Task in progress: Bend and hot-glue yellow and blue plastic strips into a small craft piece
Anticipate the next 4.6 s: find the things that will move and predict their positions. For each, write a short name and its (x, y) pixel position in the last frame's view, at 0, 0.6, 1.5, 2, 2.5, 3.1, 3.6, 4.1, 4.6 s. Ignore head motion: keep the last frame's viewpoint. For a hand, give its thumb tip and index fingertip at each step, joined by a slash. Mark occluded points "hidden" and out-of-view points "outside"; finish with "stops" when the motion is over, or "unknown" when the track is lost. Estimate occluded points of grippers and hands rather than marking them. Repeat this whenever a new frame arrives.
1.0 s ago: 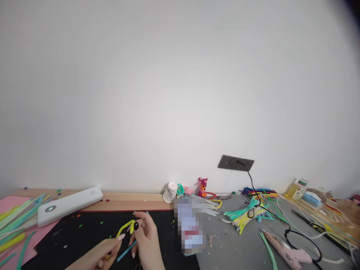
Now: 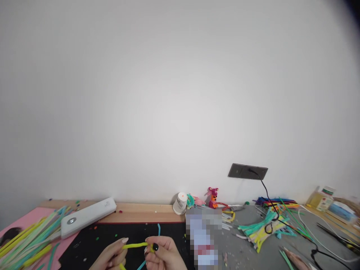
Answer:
yellow pipe cleaner strip: (133, 246) (136, 251) (133, 251) (135, 251) (138, 248) (143, 241) (145, 244) (140, 247) (140, 246)
left hand: (127, 236)/(116, 256) (127, 234)/(115, 245) (126, 234)/(112, 247) (127, 236)/(114, 247) (129, 245)/(115, 260) (131, 232)/(131, 237) (131, 241)/(129, 246) (128, 238)/(114, 252) (128, 237)/(119, 241)
right hand: (157, 244)/(150, 239) (149, 249)/(152, 251) (150, 254)/(153, 260) (153, 255)/(160, 258) (159, 243)/(162, 245) (165, 232)/(166, 241) (167, 233)/(168, 239) (159, 241)/(164, 245) (158, 244)/(162, 240)

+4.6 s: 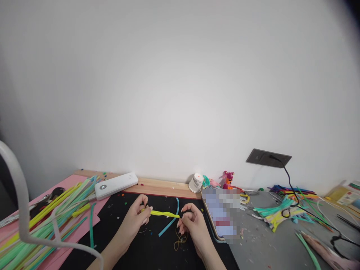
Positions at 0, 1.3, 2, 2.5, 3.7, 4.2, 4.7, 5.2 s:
yellow pipe cleaner strip: (165, 214) (165, 210) (160, 220) (158, 219) (151, 221) (150, 218) (153, 214) (156, 209)
left hand: (154, 205)/(146, 207) (153, 199)/(151, 200) (162, 207)/(161, 220) (160, 205)/(163, 214) (149, 198)/(151, 204) (146, 196)/(148, 197) (145, 194)/(146, 197) (158, 206)/(160, 209)
right hand: (181, 214)/(184, 211) (184, 212)/(186, 208) (172, 216)/(164, 225) (163, 232)/(159, 237) (161, 238)/(158, 253) (162, 231)/(160, 247) (167, 225)/(169, 240) (165, 222)/(167, 234)

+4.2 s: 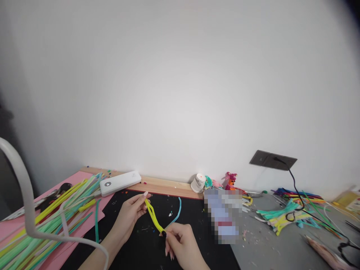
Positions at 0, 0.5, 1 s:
yellow pipe cleaner strip: (153, 216) (156, 212) (159, 207)
left hand: (149, 194)/(151, 196) (148, 192)/(149, 195) (161, 204)/(163, 207)
right hand: (164, 229)/(162, 245) (169, 223)/(171, 238) (167, 220)/(169, 232)

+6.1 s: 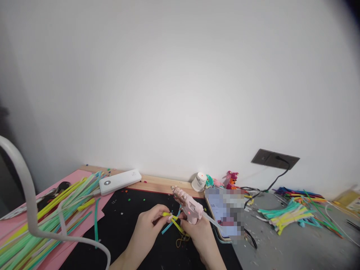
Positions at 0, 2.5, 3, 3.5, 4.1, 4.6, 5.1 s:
yellow pipe cleaner strip: (173, 220) hidden hidden (161, 204) (156, 200) (161, 203) (168, 214)
pink hot glue gun: hidden hidden hidden (200, 203) (187, 206) (189, 204) (194, 202)

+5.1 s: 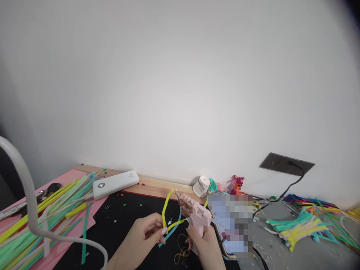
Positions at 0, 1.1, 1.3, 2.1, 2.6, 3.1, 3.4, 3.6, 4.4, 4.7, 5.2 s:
yellow pipe cleaner strip: (166, 226) (154, 215) stops
pink hot glue gun: (196, 211) (179, 226) (178, 227) (180, 225) (181, 223) (185, 219) (180, 225) (177, 227) (185, 218) (185, 218) (220, 218)
left hand: (165, 228)/(165, 234) (150, 211)/(148, 225) (151, 210)/(149, 225) (151, 210)/(148, 225) (151, 211)/(147, 225) (150, 211)/(147, 226) (151, 210)/(148, 225) (152, 210)/(148, 225) (151, 210)/(147, 225) stops
right hand: (185, 222)/(188, 228) (177, 238)/(172, 228) (177, 240)/(172, 234) (178, 240)/(173, 234) (179, 237)/(174, 223) (181, 231)/(177, 225) (177, 238)/(175, 232) (175, 239)/(174, 238) (181, 229)/(179, 224) (184, 226)/(181, 223) (212, 222)/(211, 212)

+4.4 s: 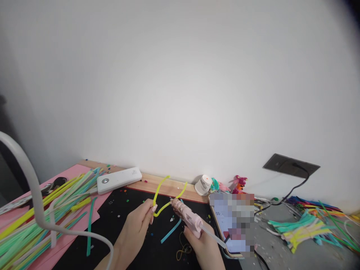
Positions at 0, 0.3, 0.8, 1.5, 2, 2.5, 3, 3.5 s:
pink hot glue gun: (188, 216) (189, 216) (224, 217) (278, 269) (268, 261) (267, 256) outside outside
right hand: (184, 226)/(182, 221) (187, 223)/(184, 221) (215, 221)/(214, 211) outside/(281, 267) outside/(273, 258) (263, 246)/(262, 226) (217, 225)/(227, 201) unknown

